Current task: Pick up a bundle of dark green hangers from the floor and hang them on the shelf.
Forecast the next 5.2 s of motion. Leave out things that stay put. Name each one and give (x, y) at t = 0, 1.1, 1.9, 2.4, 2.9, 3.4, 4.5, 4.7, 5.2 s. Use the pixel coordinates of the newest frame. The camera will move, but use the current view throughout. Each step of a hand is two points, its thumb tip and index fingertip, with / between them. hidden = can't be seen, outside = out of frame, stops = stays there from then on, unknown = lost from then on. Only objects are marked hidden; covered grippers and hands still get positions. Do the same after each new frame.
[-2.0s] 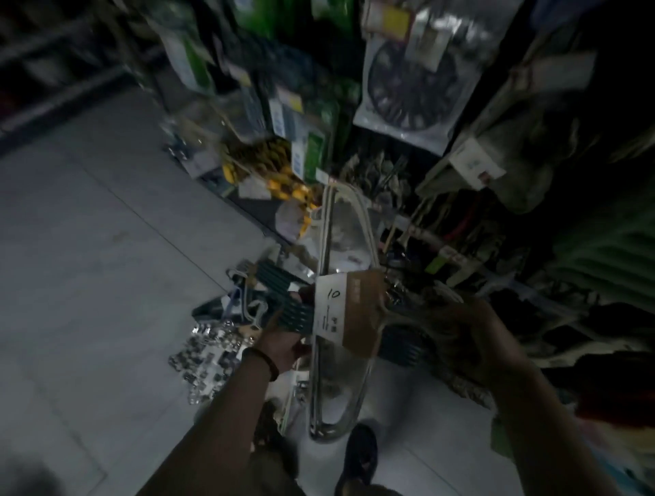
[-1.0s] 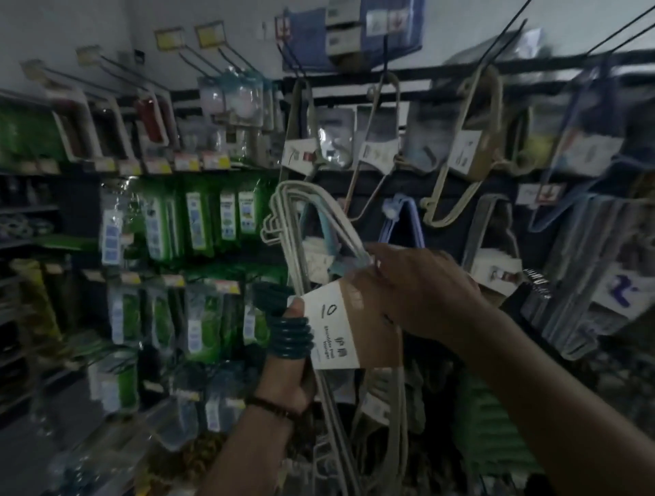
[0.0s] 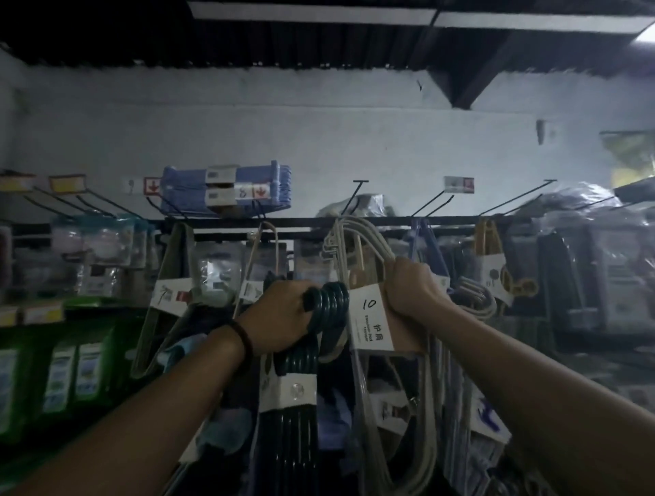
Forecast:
white hanger bundle with brown label: (384, 322) (356, 289) (349, 290) stops
dark green hanger bundle: (291, 384) (338, 311) (346, 320) (362, 335) (418, 329) (560, 315) (560, 268) (544, 271) (522, 279)
left hand: (319, 305)/(319, 314) (347, 268)/(341, 277) (346, 278)/(341, 290) (365, 280)/(364, 294) (370, 281)/(385, 289) (525, 261)/(506, 267) (545, 229)/(547, 222) (531, 239)/(526, 227) (516, 290)/(502, 263)
right hand: (390, 274)/(392, 278) (380, 247)/(379, 252) (368, 243)/(374, 249) (367, 272)/(369, 284) (476, 261)/(468, 282) (555, 259)/(553, 264) (557, 226)/(558, 226) (535, 241)/(540, 236) (513, 260)/(514, 256)

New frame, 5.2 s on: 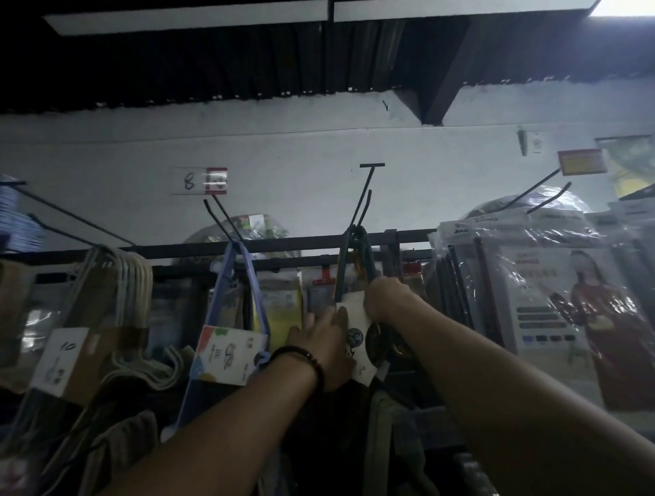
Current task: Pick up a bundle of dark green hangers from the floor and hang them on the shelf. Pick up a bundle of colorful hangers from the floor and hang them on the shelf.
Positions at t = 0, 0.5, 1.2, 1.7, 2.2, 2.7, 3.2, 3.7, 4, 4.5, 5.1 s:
dark green hanger bundle: (360, 337) (372, 319) stops
left hand: (354, 358)/(345, 308) (192, 437)/(192, 436) unknown
right hand: (372, 301)/(382, 294) (258, 328)/(261, 338) unknown

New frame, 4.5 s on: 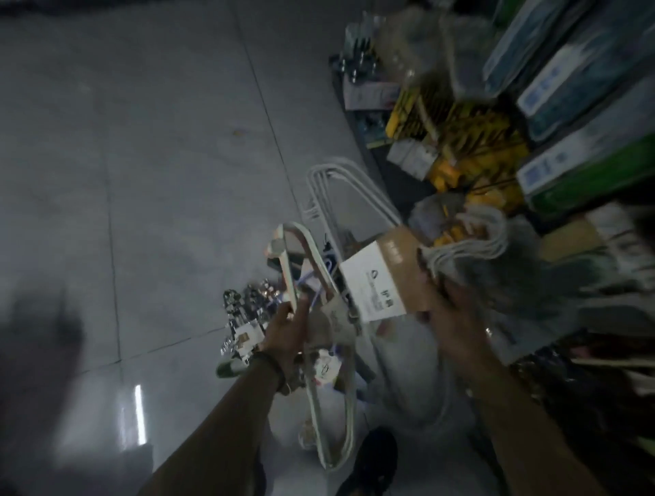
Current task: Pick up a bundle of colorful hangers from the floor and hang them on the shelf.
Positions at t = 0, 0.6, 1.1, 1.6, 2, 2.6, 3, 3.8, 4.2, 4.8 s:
mint and pink hanger bundle: (325, 327) outside hidden hidden hidden hidden hidden hidden hidden hidden
white hanger bundle with brown label: (387, 276) (609, 236) hidden hidden hidden hidden hidden hidden hidden hidden
left hand: (306, 296)/(311, 305) outside/(522, 162) unknown

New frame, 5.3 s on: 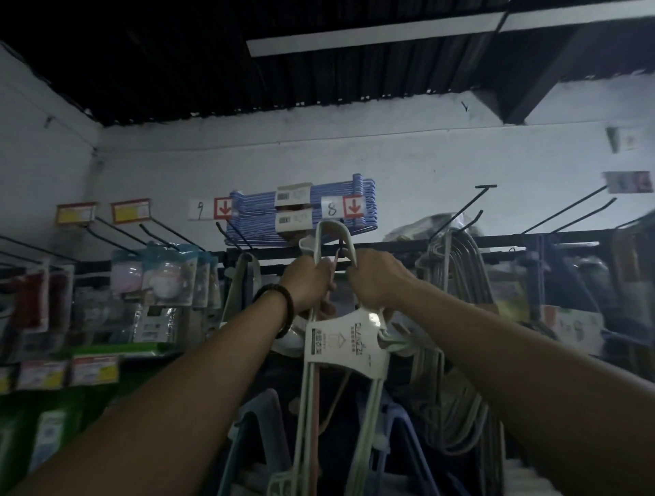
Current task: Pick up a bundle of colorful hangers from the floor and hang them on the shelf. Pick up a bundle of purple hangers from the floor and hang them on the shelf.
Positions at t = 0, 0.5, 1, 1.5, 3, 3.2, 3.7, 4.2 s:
mint and pink hanger bundle: (346, 343) (348, 329) (340, 337) (348, 339) hidden hidden hidden hidden
left hand: (325, 257)/(332, 281) (330, 235)/(334, 260) (337, 300)/(330, 265) (338, 341)/(333, 308) unknown
right hand: (352, 270)/(356, 275) (353, 250)/(360, 248) (358, 279)/(359, 276) (353, 270)/(365, 286) unknown

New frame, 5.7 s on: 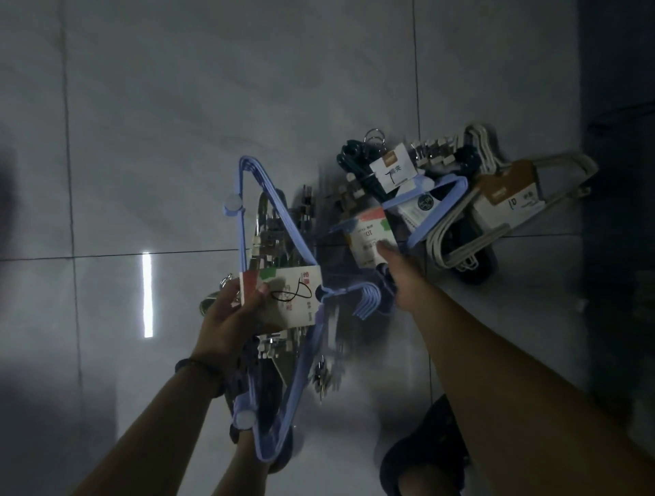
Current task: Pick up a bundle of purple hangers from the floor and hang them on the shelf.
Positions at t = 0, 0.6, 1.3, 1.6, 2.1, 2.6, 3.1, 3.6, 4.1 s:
purple hanger bundle: (372, 237) (396, 195) hidden hidden hidden hidden hidden hidden hidden
left hand: (263, 291)/(271, 280) (259, 303)/(263, 292) unknown
right hand: (373, 246)/(375, 260) (401, 211)/(432, 197) unknown

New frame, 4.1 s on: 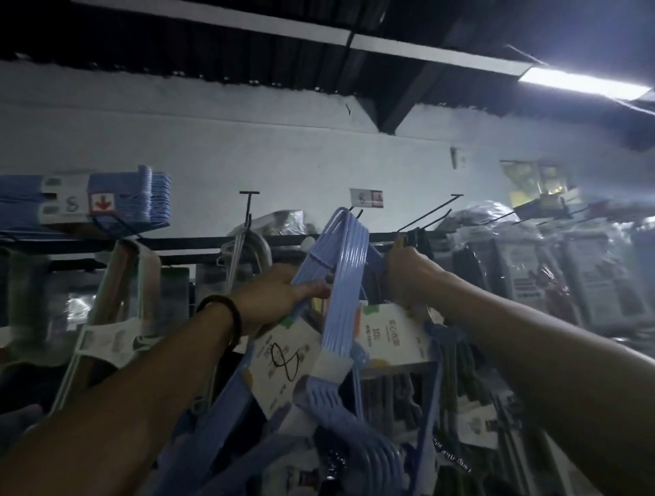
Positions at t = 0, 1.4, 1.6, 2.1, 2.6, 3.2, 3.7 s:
purple hanger bundle marked 8: (290, 365) (332, 314) (315, 317) (344, 312) (369, 304) (378, 294) (362, 310)
purple hanger bundle: (392, 337) (369, 304) (357, 310) (369, 350) (369, 350) (369, 350) hidden
left hand: (326, 280)/(329, 291) (337, 254)/(339, 261) (321, 256)/(322, 260) (332, 258)/(331, 270) (351, 256)/(345, 273) (374, 314)/(360, 247) (348, 327)/(342, 272)
right hand: (386, 284)/(393, 279) (365, 272)/(365, 263) (362, 284)/(361, 274) (362, 221)/(368, 247) (368, 255)/(369, 251) (390, 235)/(388, 227) (365, 267)/(368, 254)

